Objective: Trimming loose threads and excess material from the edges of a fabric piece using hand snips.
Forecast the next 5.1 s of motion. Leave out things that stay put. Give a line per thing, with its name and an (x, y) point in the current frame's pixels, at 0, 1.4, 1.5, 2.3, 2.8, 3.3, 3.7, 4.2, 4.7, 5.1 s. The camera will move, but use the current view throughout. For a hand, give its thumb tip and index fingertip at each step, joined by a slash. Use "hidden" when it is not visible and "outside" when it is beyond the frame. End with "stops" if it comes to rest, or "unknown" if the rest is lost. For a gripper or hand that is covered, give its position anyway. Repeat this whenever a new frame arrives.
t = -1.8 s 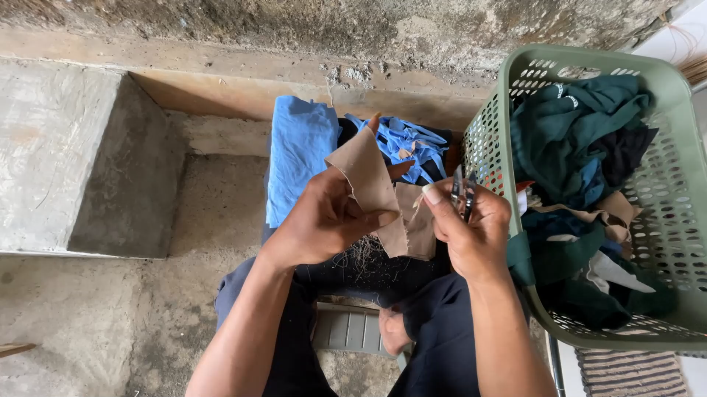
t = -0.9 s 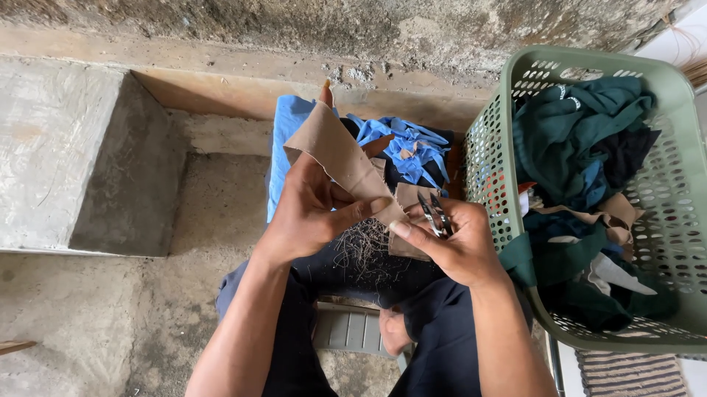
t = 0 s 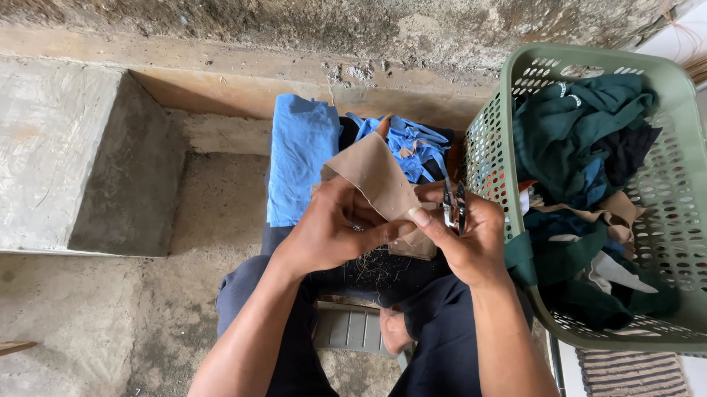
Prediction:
long tan fabric strip: (371, 173) (332, 154) (334, 156) (330, 156) (325, 156) (337, 162) (336, 159) (327, 159) stops
left hand: (399, 218)/(379, 159) (390, 210)/(356, 145) (397, 220)/(367, 163) (404, 207)/(284, 102) (399, 210)/(382, 180) (408, 219)/(380, 186) (408, 217)/(398, 180) (402, 210)/(282, 105) stops
right hand: (412, 209)/(418, 198) (416, 210)/(414, 206) (412, 207)/(405, 212) (417, 208)/(414, 217) (430, 201)/(431, 216) (416, 210)/(415, 217) (422, 205)/(425, 215) (422, 201)/(420, 212) (426, 200)/(422, 207) (417, 204)/(415, 213)

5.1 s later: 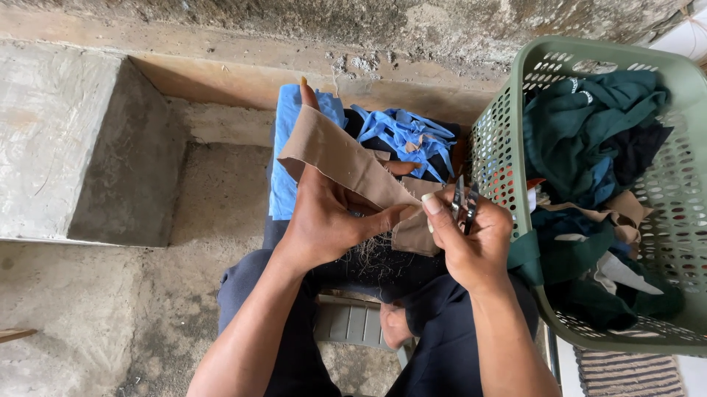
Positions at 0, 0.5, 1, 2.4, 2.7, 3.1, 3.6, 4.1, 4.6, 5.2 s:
long tan fabric strip: (337, 157) (321, 150) (341, 158) (340, 157) (329, 154) (345, 159) (351, 161) (333, 156) (357, 166) (344, 159)
metal thread snips: (464, 205) (506, 188) (451, 211) (473, 200) (497, 184) (459, 204) (461, 204) (498, 188) (453, 208) (485, 193)
left hand: (413, 205)/(290, 96) (400, 200)/(385, 155) (413, 219)/(306, 88) (405, 202)/(308, 85) (399, 197)/(288, 81) (403, 205)/(315, 86) (404, 211)/(326, 93) (397, 196)/(298, 84) (401, 213)/(342, 98) (403, 203)/(317, 86)
right hand: (428, 202)/(424, 211) (467, 186)/(470, 196) (418, 215)/(418, 225) (435, 194)/(451, 226) (462, 185)/(459, 196) (425, 209)/(425, 194) (425, 203)/(423, 210) (462, 195)/(464, 206) (420, 209)/(416, 210) (448, 191)/(442, 198)

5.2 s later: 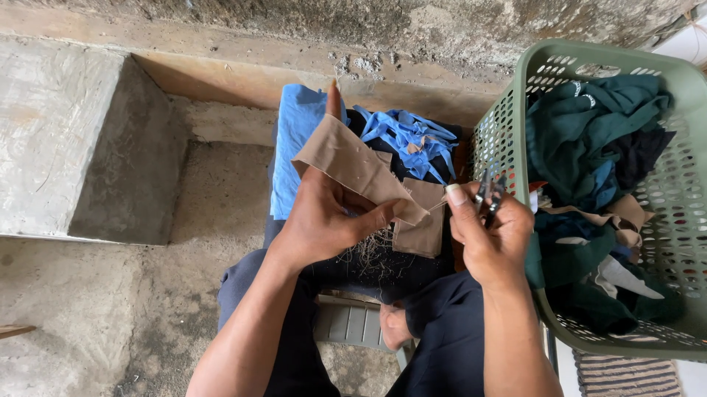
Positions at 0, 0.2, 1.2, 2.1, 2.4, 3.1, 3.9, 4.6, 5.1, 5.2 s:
long tan fabric strip: (349, 160) (337, 155) (364, 168) (366, 169) (360, 169) (334, 154) (350, 162) (337, 158) (355, 168) (356, 169)
metal thread snips: (489, 195) (498, 195) (468, 204) (465, 206) (477, 198) (510, 185) (487, 196) (476, 199) (468, 205) (470, 206)
left hand: (408, 204)/(324, 86) (393, 193)/(306, 81) (408, 217)/(345, 101) (414, 213)/(348, 100) (415, 210)/(339, 94) (391, 183)/(291, 83) (404, 192)/(314, 89) (406, 189)/(303, 86) (424, 214)/(318, 99) (421, 212)/(319, 99)
right hand: (452, 193)/(445, 200) (458, 198)/(457, 204) (433, 201)/(433, 223) (434, 202)/(435, 222) (442, 197)/(438, 214) (478, 184)/(473, 193) (449, 192)/(451, 219) (448, 210)/(446, 189) (435, 201)/(430, 210) (438, 199)/(433, 213)

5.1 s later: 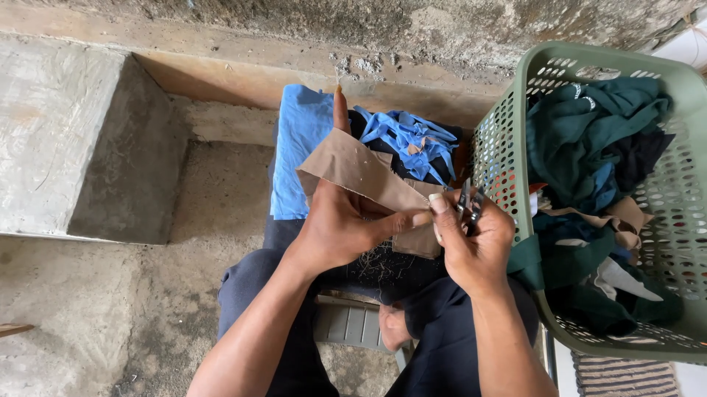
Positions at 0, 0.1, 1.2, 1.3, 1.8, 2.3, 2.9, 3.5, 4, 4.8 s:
long tan fabric strip: (357, 168) (358, 169) (362, 172) (361, 172) (354, 169) (343, 162) (362, 172) (369, 166) (382, 171) (419, 228)
metal thread snips: (470, 206) (472, 206) (459, 212) (459, 210) (454, 208) (443, 213) (460, 214) (483, 201) (494, 197) (490, 212)
left hand: (426, 214)/(320, 99) (423, 212)/(321, 99) (404, 205)/(346, 97) (404, 207)/(345, 99) (412, 209)/(336, 88) (404, 193)/(315, 84) (410, 213)/(342, 96) (395, 185)/(380, 119) (415, 184)/(401, 160) (440, 249)/(447, 210)
right hand: (437, 201)/(431, 211) (439, 200)/(434, 213) (420, 209)/(419, 202) (423, 206)/(419, 202) (472, 202)/(424, 182) (433, 212)/(437, 248) (429, 208)/(432, 213) (456, 203)/(457, 214) (444, 193)/(453, 180) (452, 221)/(448, 211)

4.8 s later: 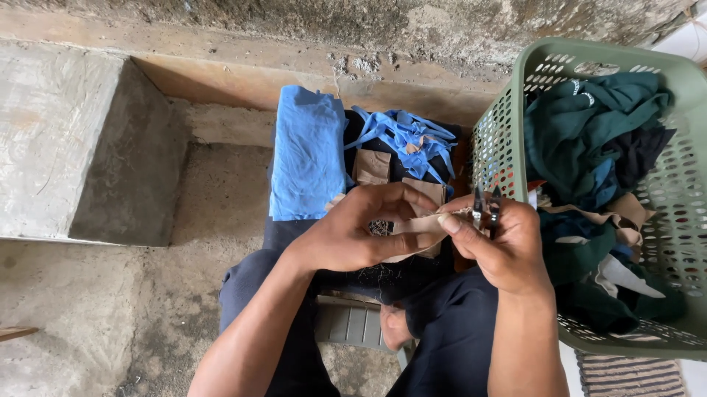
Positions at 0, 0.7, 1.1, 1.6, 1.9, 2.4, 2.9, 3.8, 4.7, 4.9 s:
long tan fabric strip: (413, 228) (410, 221) (406, 218) (400, 209) stops
metal thread snips: (484, 211) (496, 193) (497, 197) (437, 214) (432, 214) (428, 214) stops
left hand: (433, 249)/(440, 210) (413, 232)/(413, 189) (414, 229)/(429, 189) (414, 224)/(421, 179) (414, 225)/(425, 181) (418, 227)/(429, 184) stops
right hand: (446, 220)/(442, 211) (451, 193)/(461, 184) (459, 193)/(455, 181) (442, 217)/(442, 251) (436, 219)/(442, 256) stops

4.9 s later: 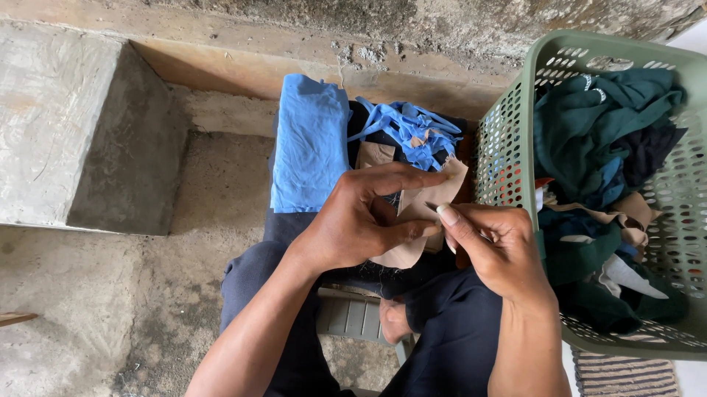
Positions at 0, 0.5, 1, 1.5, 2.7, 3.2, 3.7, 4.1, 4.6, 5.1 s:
long tan fabric strip: (414, 210) (415, 210) (414, 210) (414, 212) (415, 216) (415, 216) (415, 218) (383, 208) (400, 208) (410, 210)
metal thread snips: (436, 208) (435, 207) (434, 207) (434, 207) (437, 210) (444, 213) (486, 201) (482, 172) (482, 157) (482, 185)
small tan fabric scrap: hidden hidden hidden hidden hidden hidden (452, 181) (460, 168) (435, 124) (435, 124)
left hand: (431, 227)/(441, 177) (433, 226)/(443, 177) (433, 227)/(443, 180) (432, 227)/(443, 181) (437, 232)/(449, 183) (435, 231)/(446, 182) (432, 232)/(447, 179) (389, 183)/(402, 141) (397, 194)/(418, 146) (433, 210)/(422, 160)
right hand: (445, 214)/(452, 253) (441, 211)/(452, 255) (440, 211)/(455, 257) (440, 212)/(453, 255) (441, 214)/(459, 257) (443, 214)/(458, 256) (451, 200)/(456, 212) (469, 173)/(471, 192) (463, 159)/(461, 171) (444, 187)/(448, 187)

